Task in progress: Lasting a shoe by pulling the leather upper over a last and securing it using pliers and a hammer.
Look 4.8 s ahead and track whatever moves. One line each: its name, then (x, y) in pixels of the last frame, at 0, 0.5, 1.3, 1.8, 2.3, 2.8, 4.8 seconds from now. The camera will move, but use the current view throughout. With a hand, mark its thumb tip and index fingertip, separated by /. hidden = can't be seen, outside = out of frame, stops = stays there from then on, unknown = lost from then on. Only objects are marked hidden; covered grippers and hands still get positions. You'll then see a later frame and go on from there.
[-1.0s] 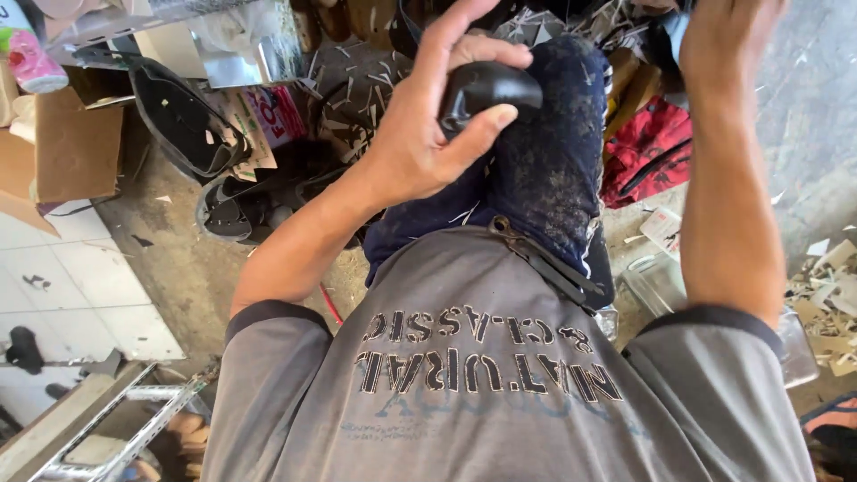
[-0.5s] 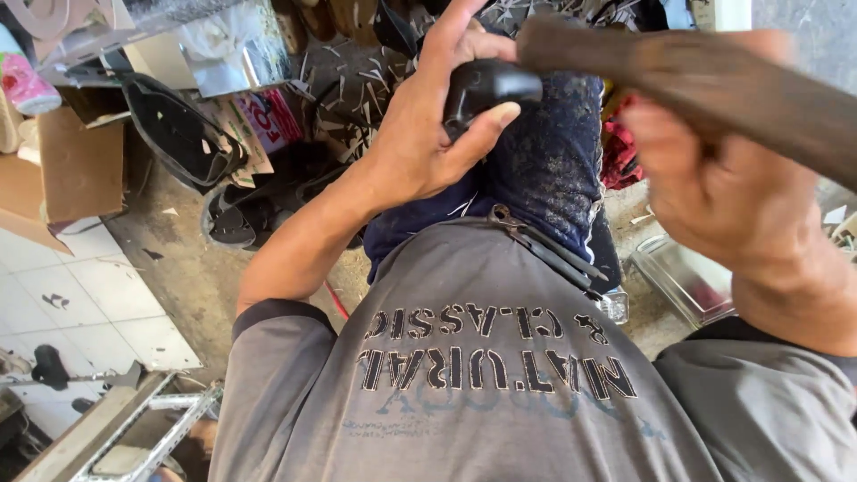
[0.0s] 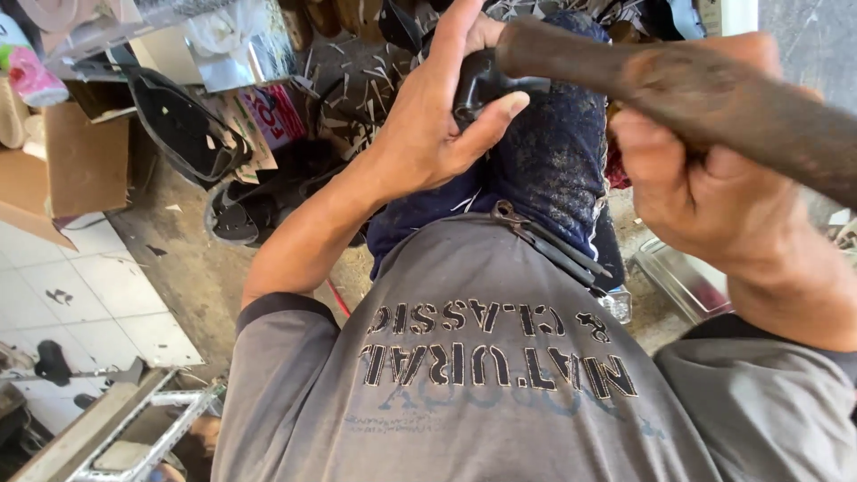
black leather shoe on a last: (493, 83) (442, 92) (495, 117) (489, 114) (488, 112) (479, 114) (461, 122)
rusty cobbler's hammer: (683, 91) (673, 93) (539, 146) (526, 137) (526, 144) (505, 151) (518, 116)
left hand: (520, 101)/outside (454, 95)/outside (482, 122)/(439, 72) (478, 113)/(434, 63) (474, 108)/(430, 62) (471, 113)/(429, 70) (468, 119)/(442, 75)
right hand: (597, 130)/(607, 83) (655, 126)/(626, 109) (513, 170)/(534, 151) (502, 156)/(516, 132) (507, 161)/(520, 145) (495, 163)/(515, 154) (497, 124)/(505, 106)

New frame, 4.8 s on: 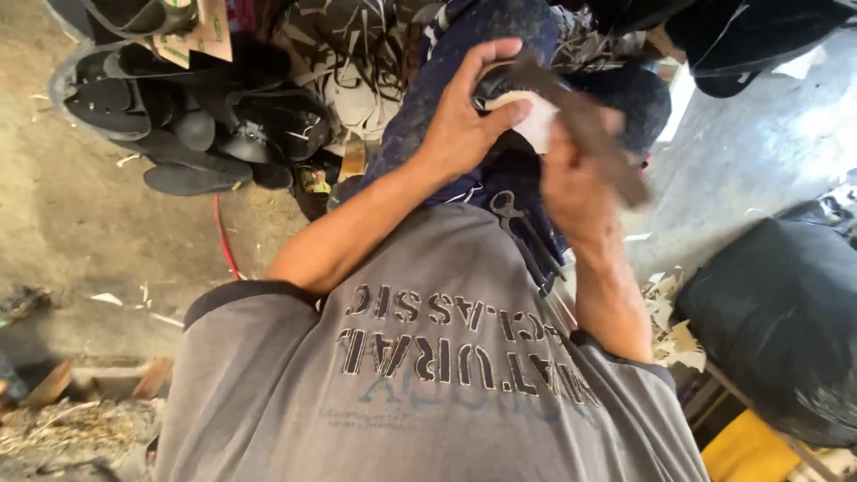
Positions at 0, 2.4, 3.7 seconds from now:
black leather shoe on a last: (522, 107) (640, 71) (558, 124)
left hand: (532, 107)/(524, 47) outside/(657, 5) (536, 176)/(555, 94)
right hand: (562, 125)/(571, 110) (687, 25)/outside (525, 235)/(542, 227)

